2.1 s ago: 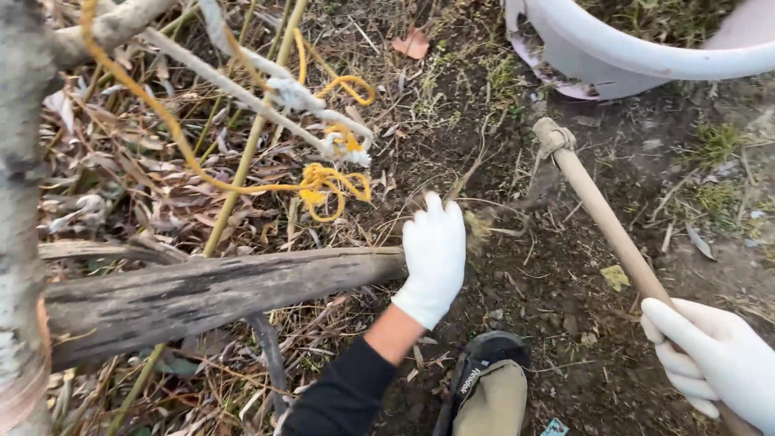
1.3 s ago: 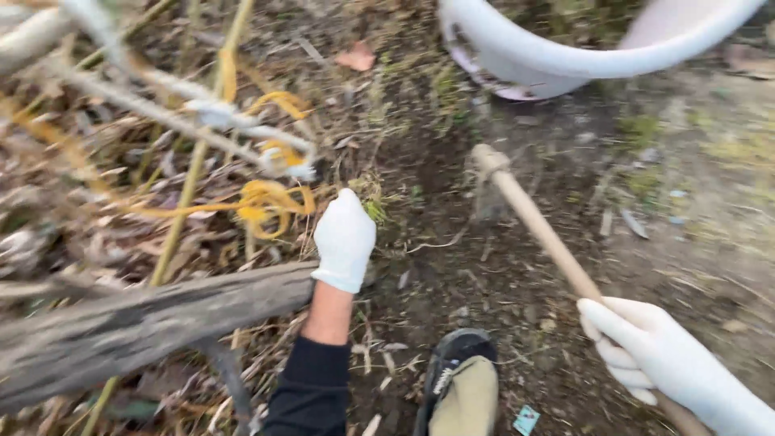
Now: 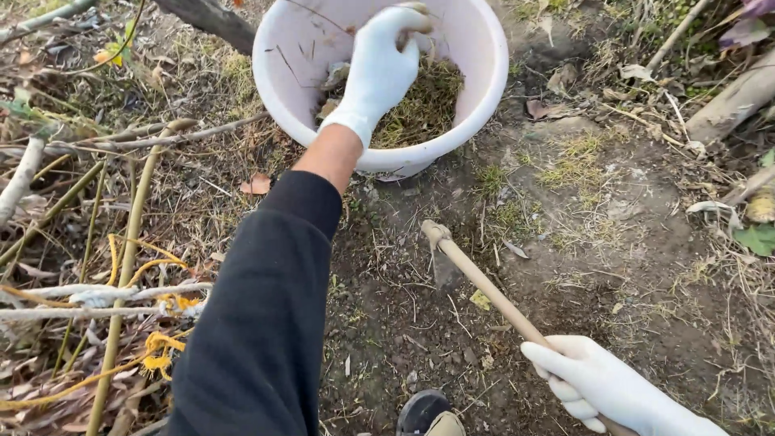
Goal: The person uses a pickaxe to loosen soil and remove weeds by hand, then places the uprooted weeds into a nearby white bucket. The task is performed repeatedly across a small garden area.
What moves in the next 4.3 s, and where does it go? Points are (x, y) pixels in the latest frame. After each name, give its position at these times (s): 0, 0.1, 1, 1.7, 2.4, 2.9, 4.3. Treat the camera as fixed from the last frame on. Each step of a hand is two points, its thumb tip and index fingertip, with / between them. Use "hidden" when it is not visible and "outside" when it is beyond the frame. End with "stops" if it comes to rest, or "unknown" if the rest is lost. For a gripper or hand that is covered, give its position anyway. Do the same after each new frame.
wooden-handled pickaxe: (490, 291) (484, 288) (457, 284) (403, 294) (408, 308) (419, 311) (448, 280)
left hand: (407, 41)/(430, 34) (407, 44)/(426, 29) (370, 294)/(352, 270) (331, 321)/(332, 304) (366, 315)/(358, 309) (363, 354)/(352, 355) (318, 291)/(313, 288)
right hand: (523, 344)/(549, 371) (517, 344)/(539, 372) (501, 338)/(520, 368) (431, 348)/(446, 375) (436, 361)/(451, 388) (443, 357)/(457, 388) (459, 321)/(461, 353)

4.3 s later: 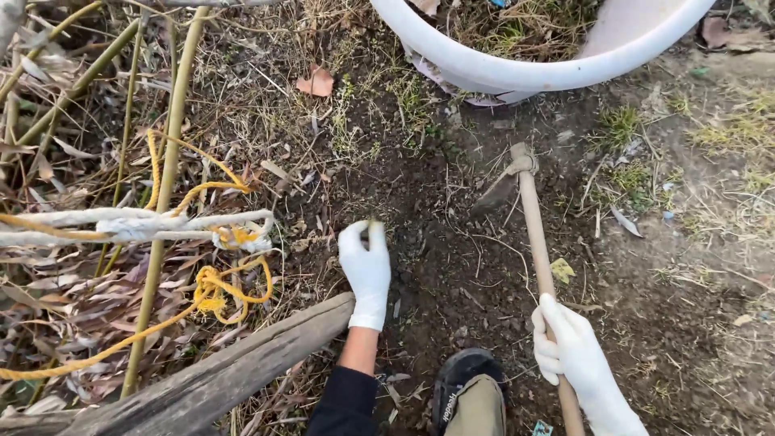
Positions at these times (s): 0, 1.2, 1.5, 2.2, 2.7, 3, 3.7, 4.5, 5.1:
wooden-handled pickaxe: (538, 248) (476, 206) (491, 212) (498, 222) (523, 233) (554, 244) (502, 245) (550, 252) (564, 255)
small clump of weeds with soil: hidden hidden hidden hidden hidden (448, 203) (412, 206) (428, 192) (498, 106)
left hand: (377, 226)/(371, 222) (400, 206)/(406, 194) (403, 193)/(404, 188) (407, 190)/(410, 179) (469, 240)/(457, 201) (429, 210)/(440, 196) (409, 214)/(404, 195) (434, 200)/(432, 201) (520, 111)/(518, 133)
right hand: (541, 297)/(537, 332) (491, 245)/(492, 281) (501, 248)/(506, 287) (512, 262)/(521, 299) (538, 290)/(542, 322) (555, 295)/(553, 329) (509, 288)/(516, 322) (552, 304)/(551, 338) (558, 306)/(554, 342)

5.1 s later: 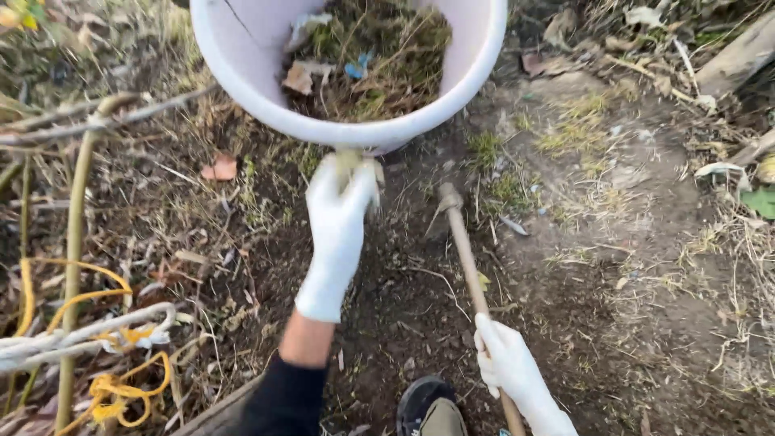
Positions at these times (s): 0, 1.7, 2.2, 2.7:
wooden-handled pickaxe: (469, 269) (502, 273) (503, 296) (492, 268)
white plastic bucket: (351, 61) outside outside outside
left hand: (372, 164)/(375, 182) (339, 1)/(348, 14) (366, 34)/(359, 34) (354, 23)/(356, 27)
right hand: (476, 316)/(480, 350) (500, 325)/(508, 343) (500, 336)/(513, 348) (499, 364)/(510, 363)

